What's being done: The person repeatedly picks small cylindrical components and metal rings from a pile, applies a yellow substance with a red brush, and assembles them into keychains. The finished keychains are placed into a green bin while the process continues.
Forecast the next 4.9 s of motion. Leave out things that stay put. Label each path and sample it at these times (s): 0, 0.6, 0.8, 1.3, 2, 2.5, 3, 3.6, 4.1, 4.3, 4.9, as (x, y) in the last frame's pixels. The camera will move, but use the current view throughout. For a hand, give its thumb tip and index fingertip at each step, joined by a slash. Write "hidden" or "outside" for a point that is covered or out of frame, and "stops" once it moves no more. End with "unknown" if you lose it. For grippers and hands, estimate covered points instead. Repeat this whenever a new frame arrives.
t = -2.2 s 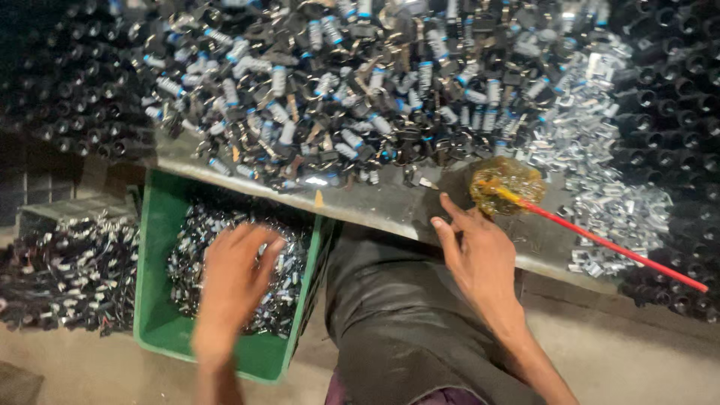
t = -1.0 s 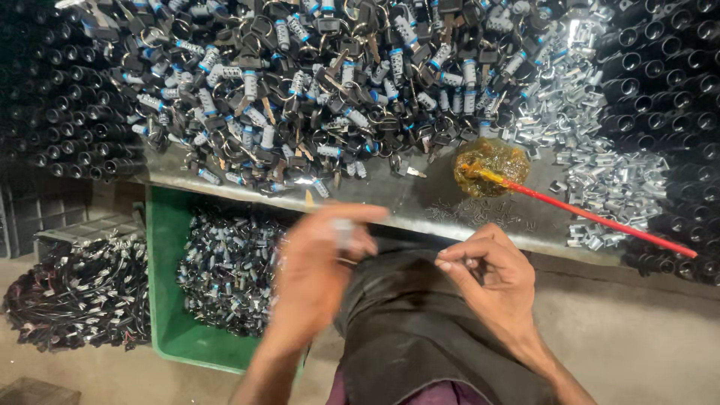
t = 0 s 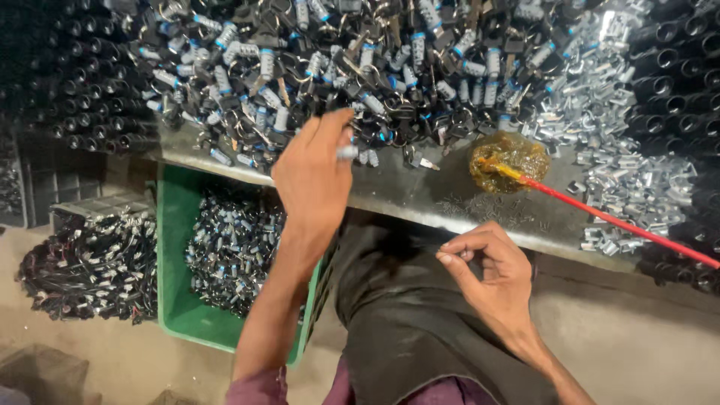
red-handled brush: (603, 217) (603, 217) (603, 217) (603, 217) (603, 217) (603, 217) (603, 217) (603, 217) (630, 220) (632, 222) (607, 212)
grey lock cylinder with keys: (348, 152) (344, 182) (431, 57) (430, 160) (430, 254) (431, 268) (434, 276) (435, 246) (471, 193) (471, 196) hidden
left hand: (346, 142)/(347, 123) (373, 145)/(368, 127) (464, 11)/outside unknown
right hand: (445, 259)/(450, 250) (436, 271)/(443, 270) (422, 275)/(430, 274) (423, 253)/(425, 254) (442, 269)/(451, 263) (443, 282)/(450, 272) (449, 290)/(460, 279) (571, 227)/(592, 206) (647, 217)/(637, 216) (628, 212)/(619, 209) (458, 238)/(460, 212)

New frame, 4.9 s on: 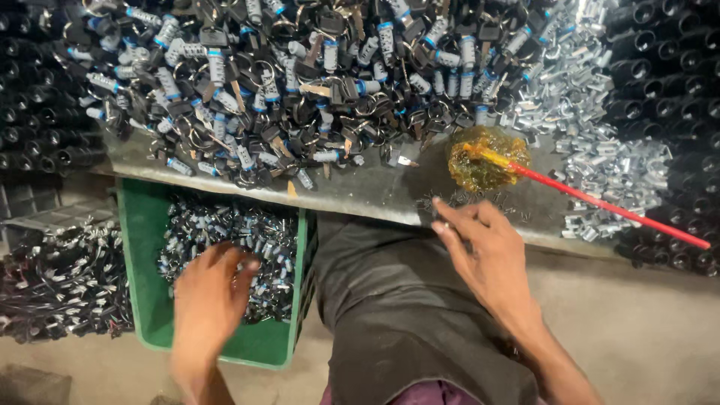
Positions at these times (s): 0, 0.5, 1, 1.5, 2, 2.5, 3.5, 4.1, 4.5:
red-handled brush: (587, 198) (587, 198) (587, 198) (587, 198) (587, 198) (587, 198) (616, 204) (614, 185) (576, 218)
grey lock cylinder with keys: (326, 156) (323, 166) (386, 245) (396, 196) (410, 234) (416, 243) (447, 209) (442, 204) hidden
left hand: (266, 263)/(263, 255) (323, 169)/(315, 156) (414, 247)/(415, 245) (402, 196)/(393, 192) (401, 243)/(409, 231) (408, 246)/(417, 238) (430, 216)/(437, 204) (416, 208)/(436, 204) (291, 257)/(292, 248)
right hand: (438, 229)/(439, 202) (401, 228)/(396, 201) (425, 257)/(431, 246) (422, 221)/(428, 214) (418, 248)/(424, 238) (428, 254)/(435, 245) (607, 192)/(609, 191) (581, 187)/(570, 182) (404, 232)/(402, 203)

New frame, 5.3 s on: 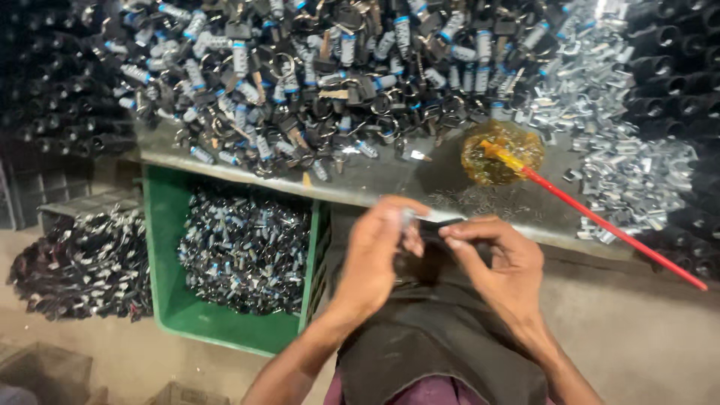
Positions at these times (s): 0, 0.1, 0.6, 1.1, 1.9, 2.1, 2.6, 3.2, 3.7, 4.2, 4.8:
red-handled brush: (594, 216) (594, 216) (594, 216) (594, 216) (621, 216) (634, 224) (619, 218) (612, 194) stops
grey lock cylinder with keys: (406, 219) (424, 235) (413, 240) (430, 251) (437, 234) (455, 224) (461, 202) hidden hidden hidden hidden
grey lock cylinder with keys: (367, 149) (367, 149) (367, 149) (367, 149) (367, 149) (367, 149) (367, 149) (367, 149) (355, 153) (413, 242) (415, 241)
left hand: (394, 206)/(419, 209) (416, 228)/(439, 232) (409, 242)/(427, 236) (421, 256)/(434, 248) (423, 246)/(427, 230) (440, 235)/(444, 222) (439, 207)/(454, 203) (288, 245)/(285, 238) (347, 165)/(353, 145) (407, 238)/(431, 241) (407, 252)/(416, 239)
right hand: (452, 244)/(455, 233) (455, 249)/(461, 239) (435, 261)/(443, 253) (441, 266)/(448, 258) (594, 207)/(613, 200) (635, 212)/(635, 209) (628, 206)/(625, 202) (461, 227)/(463, 202) (409, 221)/(408, 190) (447, 250)/(452, 240) (423, 261)/(430, 252)

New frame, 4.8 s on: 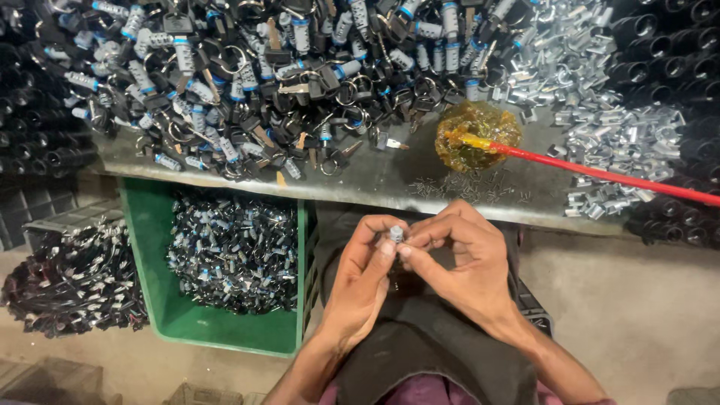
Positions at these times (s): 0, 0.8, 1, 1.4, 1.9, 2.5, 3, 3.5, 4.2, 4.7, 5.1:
red-handled brush: (592, 172) (600, 179) (589, 166) (597, 170) (590, 188) (590, 188) (590, 188) (590, 188) (590, 188) (587, 181) (580, 187)
grey lock cylinder with keys: (397, 233) (428, 205) (432, 174) (436, 183) hidden hidden hidden hidden hidden hidden hidden
grey lock cylinder with keys: (326, 130) (326, 130) (326, 130) (326, 130) (326, 130) (303, 186) (395, 224) (408, 233) (420, 215) (440, 161) (342, 250)
left hand: (391, 243)/(400, 229) (415, 217)/(420, 199) (412, 188)/(425, 177) (409, 195)/(429, 187) (288, 228)/(285, 221) (318, 195)/(318, 188) (389, 224)/(415, 216) (400, 237)/(415, 224) (408, 231)/(417, 214) (419, 170)/(432, 163) (331, 252)/(362, 225)
right hand: (408, 251)/(414, 242) (581, 168)/(583, 162) (608, 162)/(601, 157) (581, 173)/(568, 167) (435, 216)/(434, 191) (408, 215)/(401, 201) (432, 235)/(435, 228) (417, 245)/(423, 240) (543, 193)/(568, 172) (619, 175)/(612, 174) (477, 219)/(473, 199)

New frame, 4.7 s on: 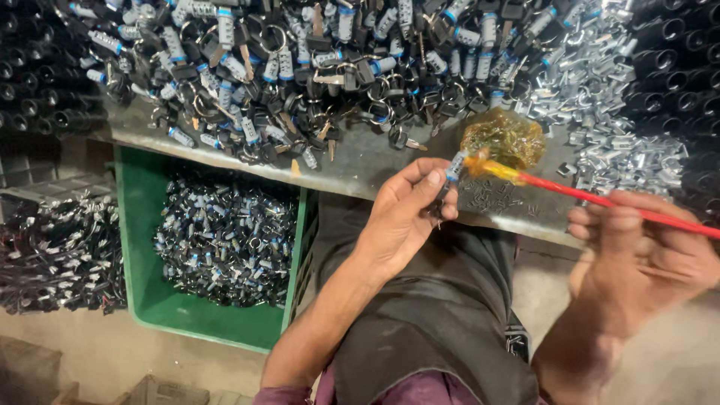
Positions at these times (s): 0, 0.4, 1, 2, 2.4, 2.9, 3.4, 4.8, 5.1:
grey lock cylinder with keys: (456, 168) (352, 245) hidden hidden hidden hidden hidden hidden hidden
grey lock cylinder with keys: hidden hidden hidden (362, 170) (368, 178) (347, 177) (357, 179) (399, 230) (403, 239)
left hand: (433, 175)/(445, 170) (341, 246)/(371, 222) (388, 129)/(392, 115) (352, 182)/(352, 155) (364, 187)/(365, 164) (343, 187)/(346, 163) (348, 172)/(344, 161) (389, 238)/(402, 222) (392, 239)/(411, 229)
right hand: (627, 198)/(619, 197) (484, 228)/(481, 209) (410, 211)/(411, 177) (426, 238)/(433, 233) (428, 234)/(430, 226) (373, 208)/(372, 199) (381, 206)/(371, 194) (409, 244)/(418, 235) (411, 252)/(427, 234)

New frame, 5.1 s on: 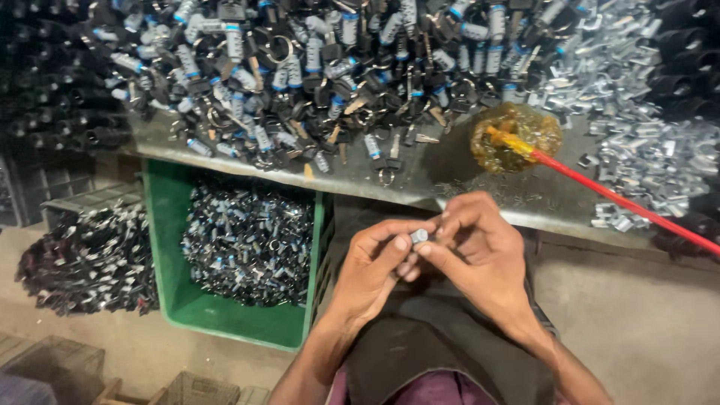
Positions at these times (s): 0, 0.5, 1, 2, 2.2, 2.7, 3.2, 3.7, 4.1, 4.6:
red-handled brush: (608, 194) (635, 198) (634, 191) (618, 195) stops
grey lock cylinder with keys: (419, 237) (456, 189) (470, 171) hidden hidden hidden hidden hidden hidden hidden
grey lock cylinder with keys: (371, 146) (371, 146) (371, 146) (365, 152) (364, 153) (373, 164) (447, 228) (459, 241) (449, 253) (443, 249)
left hand: (408, 238)/(427, 227) (436, 197)/(444, 186) (443, 173)/(461, 172) (390, 145)/(372, 145) (383, 160)/(359, 146) (385, 172)/(372, 163) (445, 240)/(451, 223) (448, 248)/(458, 236) (436, 259)/(452, 250) (435, 262)/(443, 240)
right hand: (428, 250)/(443, 232) (621, 182)/(627, 182) (647, 193)/(635, 193) (434, 214)/(433, 187) (433, 218)/(424, 191) (464, 219)/(465, 209) (486, 241)/(491, 236) (467, 253)/(478, 248) (461, 265)/(471, 263) (555, 221)/(589, 182)

